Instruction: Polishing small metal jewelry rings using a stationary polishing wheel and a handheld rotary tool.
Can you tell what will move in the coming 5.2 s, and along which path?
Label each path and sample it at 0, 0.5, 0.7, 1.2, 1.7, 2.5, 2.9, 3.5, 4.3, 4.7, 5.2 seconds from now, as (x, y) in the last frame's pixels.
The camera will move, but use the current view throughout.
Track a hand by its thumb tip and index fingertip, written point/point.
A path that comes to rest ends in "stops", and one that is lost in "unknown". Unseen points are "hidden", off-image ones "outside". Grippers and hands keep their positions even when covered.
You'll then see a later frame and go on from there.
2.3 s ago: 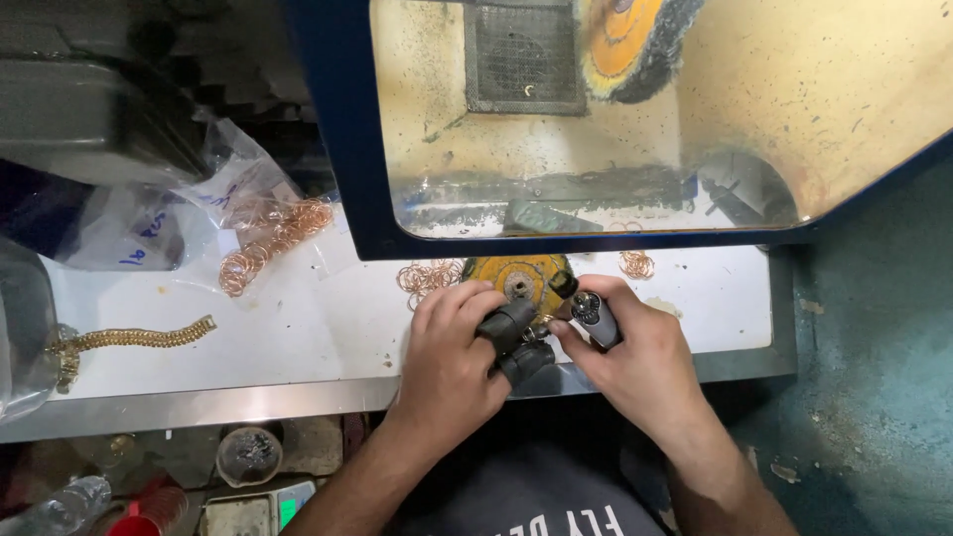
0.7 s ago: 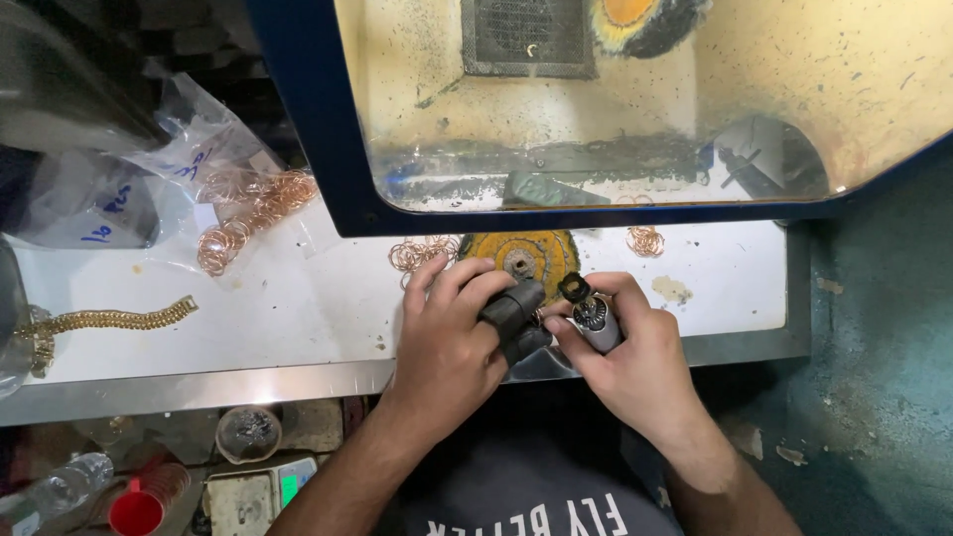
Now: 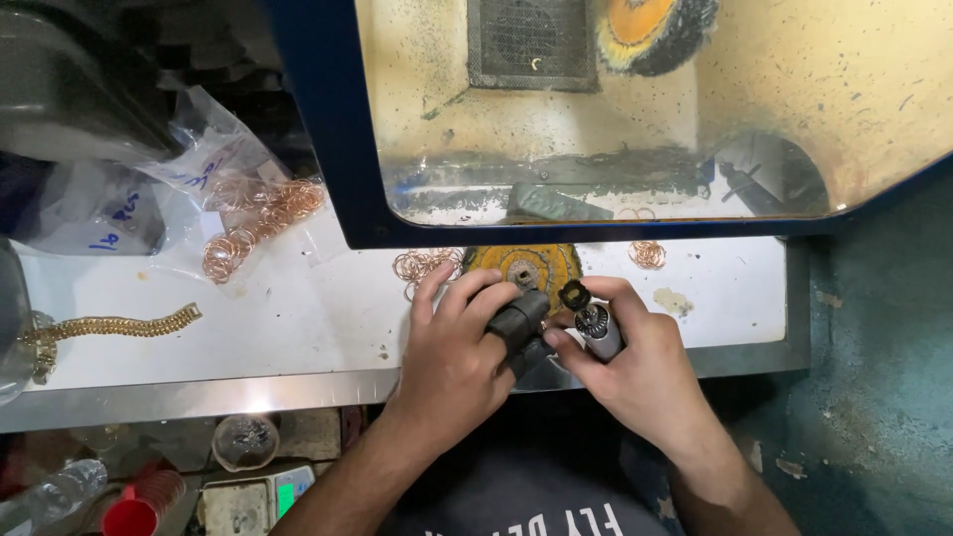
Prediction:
gray handheld rotary tool: (597, 331) (594, 326) (602, 316) (596, 323) (617, 304) (596, 323) (612, 294) (624, 293) (634, 295) (643, 282) (634, 278)
left hand: (506, 346)/(518, 321) (514, 344)/(513, 322) (514, 344)/(512, 332) (514, 341)/(518, 325) (505, 343)/(511, 337) (530, 337)/(521, 322) (519, 343)/(514, 337) (525, 344)/(514, 334) (529, 349)/(519, 337) (519, 336)/(520, 330) (524, 333)/(524, 329)
right hand: (550, 340)/(580, 293) (547, 336)/(575, 294) (552, 334)/(581, 284) (553, 330)/(577, 293) (556, 332)/(597, 285) (557, 328)/(579, 299) (558, 324)/(596, 274) (558, 325)/(602, 280) (620, 302)/(647, 259) (619, 285)/(656, 260) (599, 290)/(637, 249)

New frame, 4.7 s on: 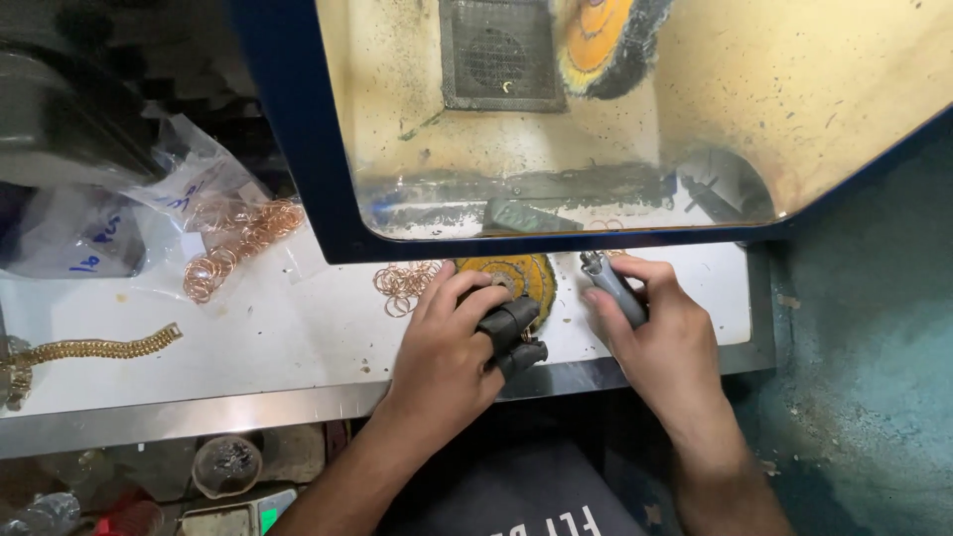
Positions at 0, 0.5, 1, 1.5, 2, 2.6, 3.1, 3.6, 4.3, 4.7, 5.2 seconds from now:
gray handheld rotary tool: (615, 290) (607, 287) (596, 342) (585, 333) stops
right hand: (593, 294)/(627, 269) (575, 299)/(608, 259) (568, 345)/(588, 317) (560, 339)/(571, 312) stops

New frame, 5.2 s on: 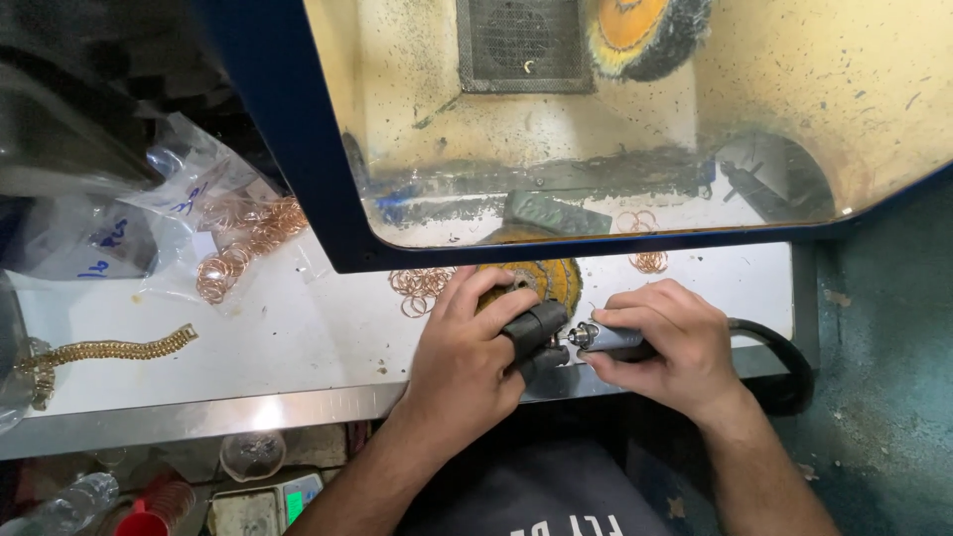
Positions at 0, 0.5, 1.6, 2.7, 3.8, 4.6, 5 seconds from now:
gray handheld rotary tool: (612, 338) (610, 331) (611, 335) (608, 334) (610, 329) (609, 335) (679, 308)
left hand: (516, 351)/(524, 345) (517, 349)/(525, 341) (528, 341)/(529, 338) (537, 342)/(531, 335) (557, 343)/(538, 332) (553, 346)/(534, 335) (521, 358)/(519, 354)
right hand: (586, 342)/(595, 314) (585, 336)/(596, 308) (585, 340)/(594, 312) (583, 341)/(594, 310) (583, 336)/(595, 306) (585, 341)/(596, 313) (648, 304)/(686, 290)

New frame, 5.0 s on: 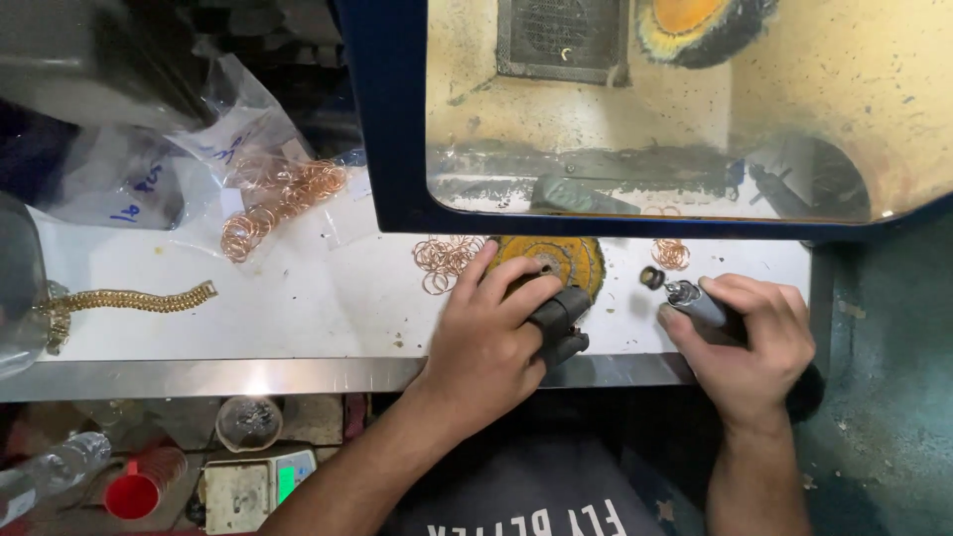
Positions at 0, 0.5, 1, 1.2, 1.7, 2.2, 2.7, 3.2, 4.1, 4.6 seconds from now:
gray handheld rotary tool: (698, 305) (696, 302) (701, 300) (702, 304) (770, 307) (721, 256) (725, 266) (599, 270) (620, 268) (638, 302)
small copper ring: hidden hidden hidden hidden hidden hidden (684, 274) (553, 301) (565, 310) (568, 320)
left hand: (539, 342)/(537, 338) (553, 338)/(537, 327) (496, 307)/(449, 270) (480, 288)/(431, 259) (459, 344)/(435, 303) (471, 347)/(458, 299) (475, 347)/(461, 298) (481, 353)/(460, 292) (537, 330)/(539, 315) (564, 339)/(549, 318)
right hand: (667, 300)/(707, 288) (666, 297)/(703, 285) (670, 296)/(711, 283) (670, 297)/(714, 285) (737, 302)/(781, 287) (690, 261)/(735, 269) (686, 274)/(715, 241) (557, 309)/(586, 246) (574, 299)/(608, 241) (597, 314)/(610, 278)

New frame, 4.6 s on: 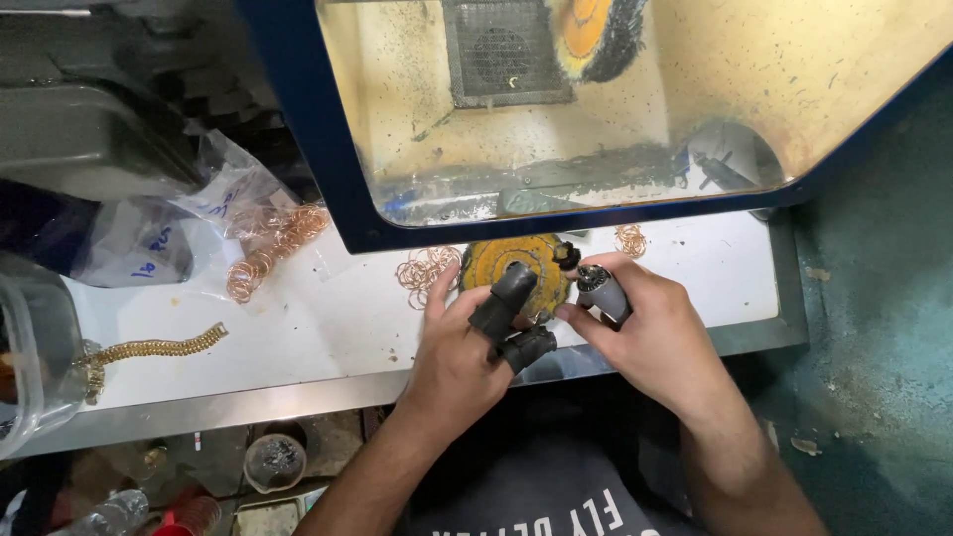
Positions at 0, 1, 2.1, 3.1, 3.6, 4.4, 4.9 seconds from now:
gray handheld rotary tool: (603, 293) (666, 262) (712, 252) (592, 281) (598, 296) (594, 295) (591, 302)
left hand: (542, 336)/(525, 318) (552, 331)/(526, 309) (541, 332)/(524, 310) (518, 333)/(521, 312) (532, 326)/(521, 308) (548, 328)/(522, 305) (511, 334)/(515, 316)
right hand: (568, 310)/(575, 276) (623, 279)/(655, 240) (664, 262)/(685, 226) (574, 293)/(571, 258) (568, 309)/(566, 280) (555, 316)/(563, 281) (550, 321)/(563, 287)

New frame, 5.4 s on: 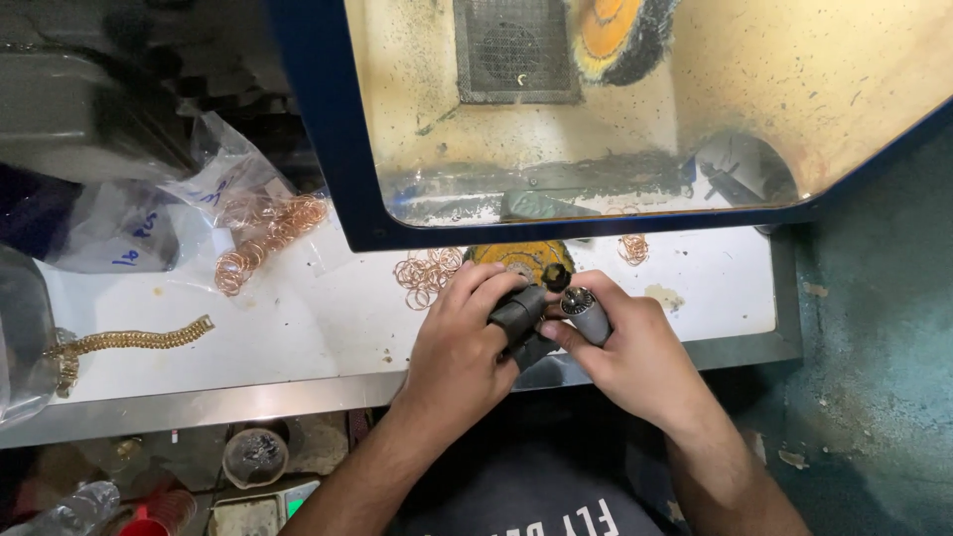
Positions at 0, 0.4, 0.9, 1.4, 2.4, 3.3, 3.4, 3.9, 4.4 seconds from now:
gray handheld rotary tool: (585, 314) (588, 311) (612, 294) (598, 289) (631, 289) (631, 284) (634, 296) (606, 320) (603, 318)
left hand: (507, 340)/(514, 324) (509, 339)/(513, 327) (543, 333)/(521, 315) (523, 331)/(516, 324) (529, 334)/(524, 331) (560, 337)/(539, 306) (558, 334)/(537, 308) (525, 329)/(536, 316) (520, 331)/(538, 313)
right hand: (558, 332)/(562, 299) (555, 328)/(561, 291) (565, 316)/(576, 273) (547, 320)/(568, 270) (616, 299)/(628, 249) (609, 293)/(640, 266) (617, 303)/(637, 277) (578, 326)/(594, 298) (575, 324)/(590, 297)

